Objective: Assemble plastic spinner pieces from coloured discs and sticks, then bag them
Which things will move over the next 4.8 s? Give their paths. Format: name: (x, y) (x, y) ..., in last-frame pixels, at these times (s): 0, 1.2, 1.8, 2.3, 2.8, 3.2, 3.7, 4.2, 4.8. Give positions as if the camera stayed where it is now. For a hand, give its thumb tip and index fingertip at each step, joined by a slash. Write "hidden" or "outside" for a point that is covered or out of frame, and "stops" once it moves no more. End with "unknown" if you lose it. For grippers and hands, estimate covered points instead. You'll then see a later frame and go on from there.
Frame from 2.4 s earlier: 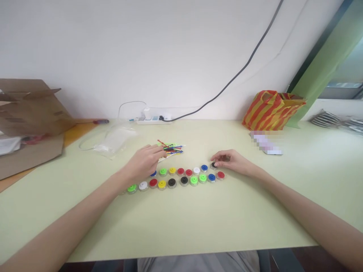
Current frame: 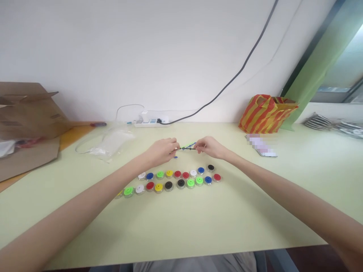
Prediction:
black disc: (211, 168) (213, 165) (175, 159) (186, 158) (188, 165) (191, 170) stops
black stick: (188, 149) (222, 138) (207, 148) (201, 149) (192, 165) (193, 168) stops
left hand: (175, 150)/(178, 152) (213, 168)/(211, 167) (177, 161)/(179, 160) (192, 163)/(189, 159) (191, 172)/(191, 166) (194, 176)/(194, 172) stops
right hand: (198, 150)/(194, 152) (225, 141)/(226, 146) (209, 152)/(207, 150) (199, 150)/(200, 154) (191, 167)/(193, 167) (192, 169)/(194, 169) (192, 172)/(196, 172) stops

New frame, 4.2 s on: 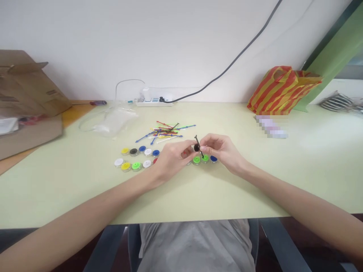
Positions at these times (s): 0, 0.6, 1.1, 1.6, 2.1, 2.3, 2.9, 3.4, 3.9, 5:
black disc: (196, 148) (197, 147) (198, 149) (198, 149) (197, 146) (197, 142) (196, 141) (213, 131) (216, 134) (217, 134)
black stick: (200, 147) (200, 146) (200, 146) (200, 147) (199, 144) (197, 140) (195, 140) (212, 130) (214, 132) (215, 132)
left hand: (198, 153)/(197, 150) (198, 154)/(199, 148) (198, 154)/(198, 152) (196, 150)/(195, 156) (195, 148)/(197, 152) (197, 148)/(198, 146) (199, 149)/(199, 145) (187, 144)/(193, 141) (185, 146)/(191, 145) (177, 140)/(183, 139)
right hand: (198, 147)/(202, 150) (200, 147)/(203, 148) (201, 149)/(203, 149) (198, 149)/(203, 149) (195, 146)/(205, 147) (198, 145)/(205, 143) (200, 144)/(200, 143) (216, 131)/(214, 132) stops

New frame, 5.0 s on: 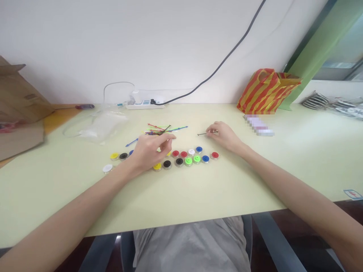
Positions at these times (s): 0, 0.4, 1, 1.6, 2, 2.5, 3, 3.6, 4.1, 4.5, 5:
blue disc: (199, 150) (199, 150) (200, 150) (160, 129) (156, 131) (169, 133) (184, 138) (185, 141) (185, 142) (188, 144) (191, 132)
blue stick: hidden hidden hidden hidden hidden (179, 120) (189, 132) (183, 139) (185, 137) (189, 139) (190, 128)
left hand: (169, 143)/(175, 142) (155, 128)/(158, 128) (166, 138)/(172, 138) (163, 126)/(165, 125) (159, 124)/(158, 126) (177, 136)/(177, 130) (190, 142)/(187, 138) (192, 145)/(184, 143) (192, 145)/(186, 145) (193, 146)/(188, 147) (193, 145)/(189, 133)
right hand: (208, 134)/(207, 134) (189, 138)/(187, 140) (203, 154)/(200, 152) (165, 131)/(160, 126) (172, 140)/(172, 141) (189, 130)/(189, 129) (193, 133)/(194, 143) (187, 139)/(190, 148) (187, 142)/(191, 150) (186, 144)/(193, 150) (193, 131)/(197, 139)

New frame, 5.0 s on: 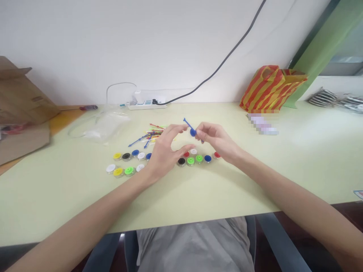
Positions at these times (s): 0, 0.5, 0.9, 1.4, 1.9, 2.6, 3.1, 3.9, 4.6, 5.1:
blue disc: (193, 132) (220, 137) (215, 136) (215, 136) (215, 136) (212, 134) (211, 133) (212, 135) stops
blue stick: (192, 128) (218, 138) (214, 136) (214, 136) (214, 136) (210, 133) stops
left hand: (195, 144)/(190, 132) (175, 140)/(186, 132) (175, 141)/(185, 138) (175, 141)/(184, 139) (175, 141)/(184, 139) (171, 138)/(181, 136) (155, 126)/(163, 129) (153, 126)/(158, 131) (196, 152)/(198, 157) (195, 150)/(195, 150)
right hand: (194, 131)/(199, 139) (218, 133)/(224, 137) (216, 132)/(219, 133) (218, 137)/(207, 132) (215, 135)/(208, 131) (212, 134)/(213, 135) (206, 133)/(205, 134) (169, 139)/(168, 142) (207, 129)/(200, 131) (207, 125)/(203, 127)

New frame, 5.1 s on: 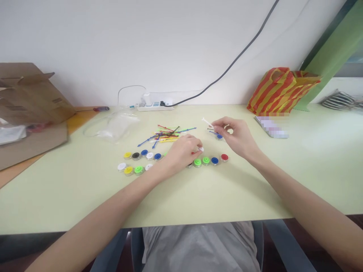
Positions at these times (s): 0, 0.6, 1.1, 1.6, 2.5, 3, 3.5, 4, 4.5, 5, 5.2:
white disc: (201, 150) (190, 138) (195, 145) (196, 146) (197, 150) (198, 147) (206, 130) (218, 137) (217, 139) stops
white stick: (210, 125) (200, 136) (201, 143) (198, 145) (200, 148) (200, 146) (209, 128) (215, 134) (215, 136) stops
left hand: (202, 151)/(202, 151) (194, 141)/(194, 137) (193, 148)/(200, 144) (194, 150)/(198, 145) (196, 153)/(198, 153) (195, 151)/(198, 151) (192, 146)/(198, 132) (178, 139)/(184, 131) (180, 140)/(186, 133) stops
right hand: (215, 127)/(211, 128) (200, 140)/(199, 141) (200, 145)/(201, 146) (196, 146)/(201, 147) (201, 149)/(205, 150) (200, 148)/(204, 147) (210, 133)/(212, 134) (219, 137)/(217, 139) (219, 139)/(219, 141) (223, 136)/(219, 136) (222, 136)/(218, 136)

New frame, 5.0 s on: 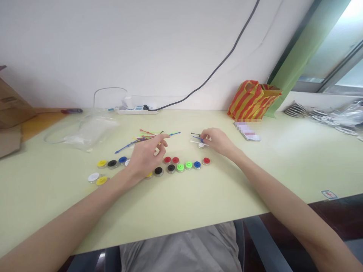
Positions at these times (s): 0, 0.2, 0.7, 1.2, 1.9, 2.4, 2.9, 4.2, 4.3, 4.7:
red disc: (176, 160) (176, 160) (176, 160) (175, 159) (158, 133) (139, 127) (138, 127) (154, 137) stops
left hand: (163, 147)/(170, 139) (163, 147)/(170, 139) (156, 139)/(163, 132) (160, 144)/(167, 139) (157, 132)/(160, 130) (138, 125)/(137, 124) (139, 126)/(137, 123) (155, 132)/(152, 130) stops
right hand: (206, 141)/(203, 141) (205, 141)/(201, 141) (201, 134)/(197, 134) (174, 162)/(175, 161) (162, 132)/(157, 134) (154, 143)/(153, 145) (148, 143)/(149, 144) (187, 133)/(178, 133) (180, 132)/(176, 135) (179, 136)/(175, 139)

